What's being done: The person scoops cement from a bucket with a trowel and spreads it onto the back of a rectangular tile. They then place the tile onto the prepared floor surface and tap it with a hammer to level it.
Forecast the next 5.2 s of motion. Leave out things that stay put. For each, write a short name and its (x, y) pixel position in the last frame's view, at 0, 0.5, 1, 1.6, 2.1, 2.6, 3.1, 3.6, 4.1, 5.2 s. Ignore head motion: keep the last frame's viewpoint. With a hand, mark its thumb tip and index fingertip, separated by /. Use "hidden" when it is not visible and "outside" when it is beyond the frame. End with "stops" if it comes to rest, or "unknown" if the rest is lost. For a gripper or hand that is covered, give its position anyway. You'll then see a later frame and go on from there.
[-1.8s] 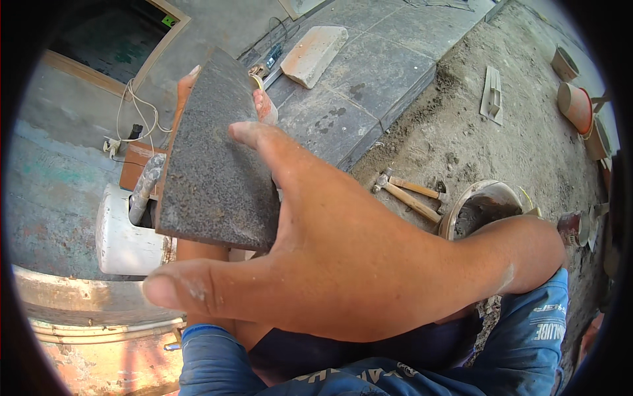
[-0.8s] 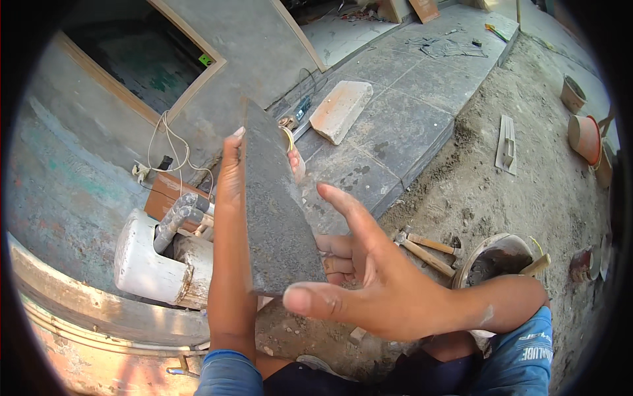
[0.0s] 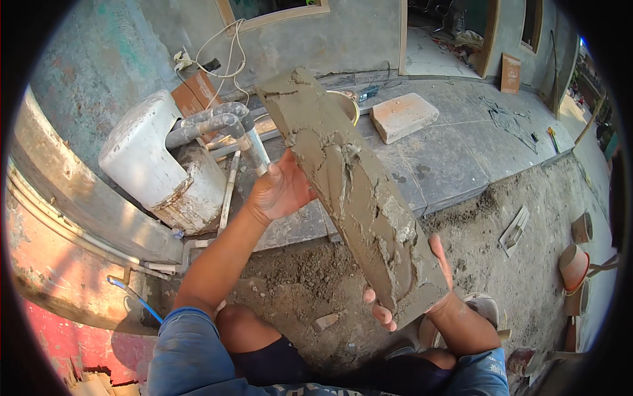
rectangular dark grey tile: (354, 198) (283, 288) (263, 279) (281, 266) (283, 259) (283, 255) stops
left hand: (267, 152)/(308, 134) (221, 265)/(245, 236) (224, 289)/(230, 269) (250, 275)/(257, 269) (254, 264)/(262, 265) (252, 259)/(262, 265) (255, 258)/(262, 264) (251, 258)/(260, 266) (248, 258)/(260, 265) (245, 258)/(257, 263)
right hand: (434, 230)/(372, 243) (351, 276)/(316, 310) (342, 259)/(310, 268) (344, 255)/(333, 252) (334, 246)/(331, 247) (331, 241)/(330, 245) (332, 241)/(335, 247) (330, 242)/(334, 244) (326, 241)/(332, 244) (324, 241)/(330, 243)

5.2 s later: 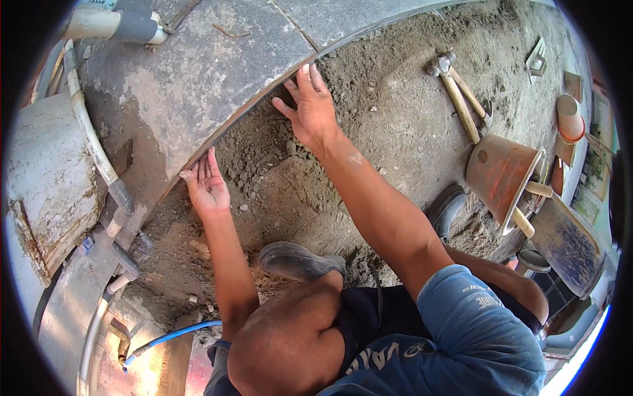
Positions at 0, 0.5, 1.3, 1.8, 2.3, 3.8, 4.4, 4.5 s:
claw hammer with wooden handle: (471, 98) (471, 98) (471, 98) (471, 98) (471, 98) (471, 98) (492, 82) (499, 75)
left hand: (179, 173)/(199, 154) (190, 166)/(203, 150) (192, 161)/(203, 149) (204, 153)/(206, 150) (208, 145)/(203, 147) (200, 147)/(198, 159) (196, 145)/(200, 147) (194, 146)/(199, 146)
right hand: (306, 64)/(307, 60) (319, 64)/(317, 58) (318, 59)/(316, 59) (323, 57)/(320, 56) (317, 60)/(316, 63) (412, 119)/(426, 119) (482, 92)/(487, 90) (488, 79)/(492, 76)

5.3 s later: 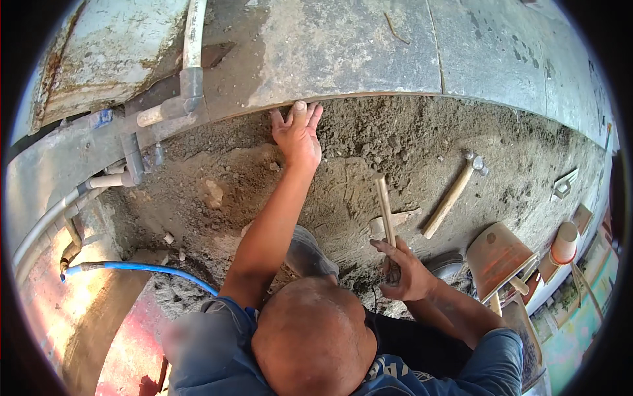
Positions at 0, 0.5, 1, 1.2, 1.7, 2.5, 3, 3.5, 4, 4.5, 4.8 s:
rectangular dark grey tile: (321, 99) (316, 96) (324, 97) (317, 96) (314, 95) (321, 96) (330, 98) (325, 98) (334, 92) (339, 91) (329, 94)
claw hammer with wooden handle: (388, 226) (394, 207) (368, 160) (366, 152) (357, 164) (363, 192) (370, 226) stops
ball-peen hammer with wooden handle: (451, 196) (451, 196) (451, 196) (451, 196) (451, 196) (451, 196) (456, 198) (455, 230) (461, 231) (386, 197) (371, 178)
left hand: (299, 102)/(273, 108) (293, 101)/(280, 101) (290, 100)/(283, 99) (288, 100)/(285, 99) (285, 97)/(286, 95) (284, 100)/(284, 100) (310, 100)/(285, 99) (315, 99)/(287, 93) (320, 93)/(295, 88) (322, 94)/(292, 92) (310, 98)/(284, 100)
right hand: (383, 293)/(377, 239) (389, 267)/(383, 241) (362, 214)/(364, 197) (356, 209)/(359, 194) (354, 212)/(352, 202) (361, 241)/(359, 226) (471, 168)/(490, 143) (487, 216)/(482, 201) (478, 359)/(476, 340) (395, 265)/(394, 263) (375, 245)/(373, 243)

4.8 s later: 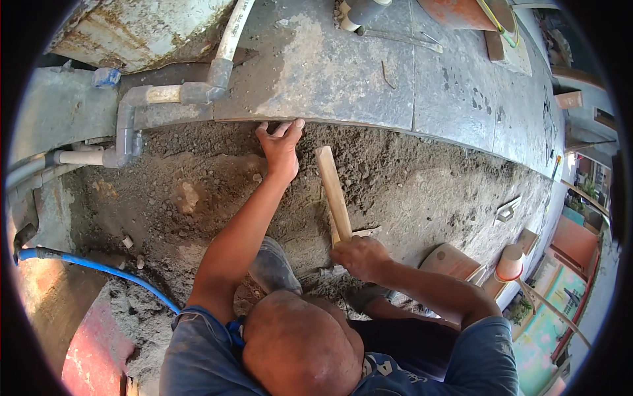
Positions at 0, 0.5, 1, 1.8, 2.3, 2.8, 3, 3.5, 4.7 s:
rectangular dark grey tile: (312, 121) (305, 122) (313, 121) (319, 117) (316, 116) (326, 115) (318, 116) (315, 120) (305, 119)
ball-peen hammer with wooden handle: (336, 201) (310, 189) (343, 198) (287, 192) (280, 170) (278, 178) (270, 182) (296, 188) (342, 185)
left hand: (297, 122)/(267, 120) (289, 122)/(260, 121) (285, 119)/(269, 121) (302, 114)/(280, 115) (302, 117)/(279, 115) (310, 117)/(284, 116) (301, 118)/(277, 117) (299, 120)/(277, 119) (267, 116)/(260, 118)
right hand: (341, 260)/(339, 258) (313, 247)/(311, 245) (328, 271)/(326, 269) (328, 243)/(333, 244) (318, 248)/(316, 245) (311, 241)/(311, 241) (306, 245)/(305, 244) (329, 263)/(330, 262) (333, 234)/(329, 228)

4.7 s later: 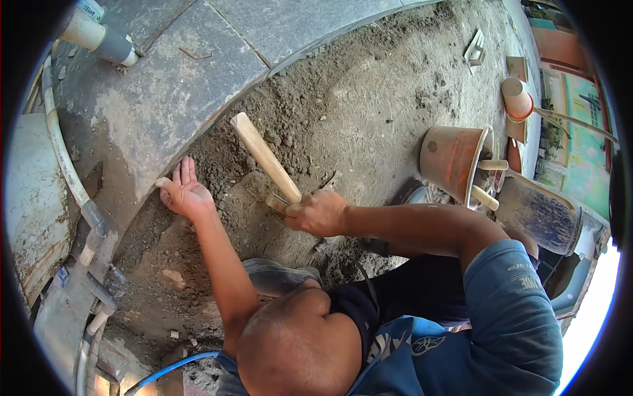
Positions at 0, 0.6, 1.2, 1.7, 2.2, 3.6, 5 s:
ball-peen hammer with wooden handle: (270, 163) (258, 164) (265, 157) (267, 152) (266, 154) (194, 255) (307, 138)
left hand: (156, 180)/(166, 174) (154, 182)/(165, 173) (154, 183)/(165, 173) (153, 182)/(165, 173) (154, 183)/(167, 172) (174, 164)/(172, 169) (162, 174)/(167, 175)
right hand: (296, 214)/(288, 211) (294, 226)/(290, 226) (294, 215)/(289, 215) (296, 214)/(292, 213) (299, 218)/(297, 217) (270, 279)/(273, 279) (380, 183)/(383, 183)

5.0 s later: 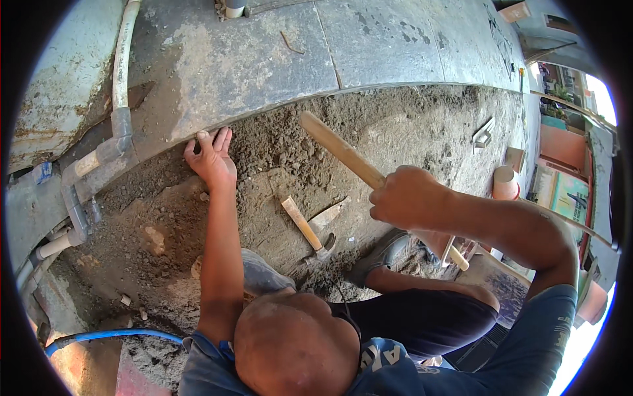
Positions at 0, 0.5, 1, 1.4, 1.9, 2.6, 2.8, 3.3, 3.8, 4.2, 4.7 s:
ball-peen hammer with wooden handle: (349, 156) (337, 149) (334, 159) (394, 170) stops
left hand: (197, 131)/(192, 137) (191, 132)/(193, 131) (186, 134)/(191, 136) (189, 131)/(194, 131) (190, 131)/(190, 135) (193, 133)/(192, 136) (194, 133)/(194, 136) (194, 134)/(195, 136) (196, 132)/(195, 140) (201, 196)/(194, 208) (161, 232)/(139, 220)
right hand: (393, 212)/(395, 213) (378, 213)/(381, 208) (368, 223)/(370, 222) (374, 216)/(374, 212) (326, 172)/(331, 163) (261, 133)/(264, 124) (249, 126)/(253, 120) (247, 124)/(259, 124) (259, 155)/(275, 152) (293, 172)/(305, 163) (338, 144)/(343, 129)

